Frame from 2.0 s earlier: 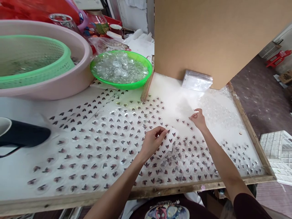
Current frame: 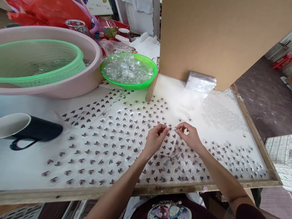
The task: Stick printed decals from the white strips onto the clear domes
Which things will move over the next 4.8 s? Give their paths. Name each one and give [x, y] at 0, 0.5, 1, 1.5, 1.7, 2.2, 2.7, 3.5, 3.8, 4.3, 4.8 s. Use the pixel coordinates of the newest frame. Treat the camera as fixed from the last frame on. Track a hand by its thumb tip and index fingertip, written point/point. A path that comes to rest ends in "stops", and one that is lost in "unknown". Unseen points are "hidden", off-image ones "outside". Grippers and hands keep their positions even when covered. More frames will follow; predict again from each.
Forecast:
right hand: [176, 130]/[176, 130] [174, 127]/[178, 118] [190, 114]/[194, 108] [189, 114]/[190, 108] [189, 109]/[188, 109] [184, 112]/[184, 111] [186, 116]/[184, 116] [175, 131]/[177, 135] [177, 130]/[177, 131] [173, 125]/[178, 115] [181, 108]/[185, 102]

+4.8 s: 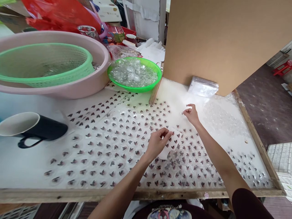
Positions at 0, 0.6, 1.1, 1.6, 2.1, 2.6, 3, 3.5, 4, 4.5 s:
right hand: [184, 112]/[187, 106] [181, 115]/[181, 108] [186, 107]/[186, 108] [184, 110]/[184, 111] [177, 119]/[176, 120] [174, 131]/[176, 134] [178, 131]/[178, 132] [180, 120]/[185, 113] [196, 112]/[199, 107] [191, 112]/[193, 109]

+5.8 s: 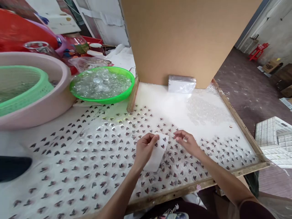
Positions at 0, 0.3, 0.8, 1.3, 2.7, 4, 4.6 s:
white decal strip: [156, 153] [176, 154] [173, 158] [169, 158] [167, 158] stops
left hand: [159, 135]/[157, 143] [178, 138]/[176, 140] [176, 139]/[175, 144] [174, 139]/[171, 146] [172, 138]/[171, 144] [171, 138]/[169, 144] [170, 137]/[169, 142]
right hand: [177, 135]/[175, 133] [182, 138]/[182, 142] [183, 140]/[182, 139] [177, 137]/[178, 129] [197, 123]/[198, 116] [193, 120]/[193, 120] [176, 137]/[176, 136]

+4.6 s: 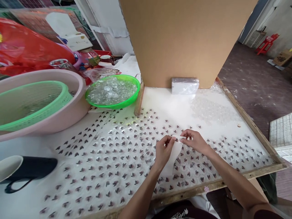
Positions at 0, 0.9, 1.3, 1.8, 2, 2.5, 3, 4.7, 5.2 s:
white decal strip: [83, 131] [83, 131] [83, 131] [83, 131] [83, 131] [83, 131] [83, 131] [83, 131] [93, 130]
left hand: [175, 138]/[175, 143] [177, 139]/[175, 145] [175, 138]/[174, 144] [175, 138]/[173, 144] [175, 138]/[174, 144] [174, 138]/[173, 144] [173, 137]/[171, 143] [174, 156]/[173, 143] [83, 148]/[77, 148]
right hand: [181, 138]/[181, 137] [181, 134]/[184, 126] [212, 120]/[218, 116] [208, 124]/[210, 118] [208, 120]/[209, 120] [207, 119]/[207, 120] [203, 123]/[203, 124] unknown

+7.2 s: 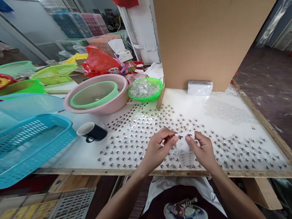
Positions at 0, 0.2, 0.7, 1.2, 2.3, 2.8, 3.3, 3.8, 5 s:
white decal strip: [185, 151] [185, 167] [181, 162] [182, 161] [188, 151] [185, 143] [182, 141] [181, 140] [187, 134]
left hand: [177, 138]/[179, 137] [179, 137]/[180, 141] [184, 141]/[184, 144] [186, 142]/[185, 147] [189, 138]/[184, 146] [187, 136]/[182, 143] [185, 135]/[181, 143] stops
right hand: [187, 138]/[188, 145] [186, 140]/[187, 146] [189, 143]/[189, 142] [191, 144]/[191, 144] [216, 114]/[220, 111] [214, 115]/[214, 110] [210, 111]/[209, 111] [206, 114]/[206, 111] [198, 115]/[199, 110]

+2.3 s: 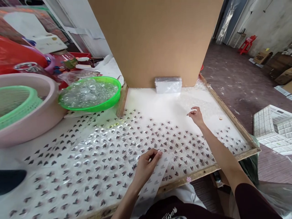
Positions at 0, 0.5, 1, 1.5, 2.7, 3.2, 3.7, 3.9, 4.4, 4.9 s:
white decal strip: [153, 181] [153, 175] [151, 174] [150, 174] [154, 165] [156, 157] [164, 152] [164, 153] [161, 158] [159, 161]
pile of small clear domes: [198, 106] [198, 106] [198, 106] [198, 106] [198, 106] [198, 106] [194, 108] [191, 107] [190, 105] [193, 105]
left hand: [161, 152]/[156, 162] [159, 148]/[154, 158] [157, 148]/[153, 158] [156, 148]/[151, 158] [156, 150]/[152, 159] [156, 144]/[153, 153] [166, 138]/[163, 146] [167, 139]/[163, 147] [165, 141]/[162, 149] [165, 141]/[161, 150]
right hand: [189, 114]/[192, 109] [187, 115]/[187, 109] [182, 111]/[182, 111] [180, 114]/[179, 111] [170, 119]/[171, 112] [197, 111]/[195, 106] [209, 110]/[210, 105] [200, 114]/[202, 107] [194, 112]/[192, 105] [192, 120]/[193, 112]

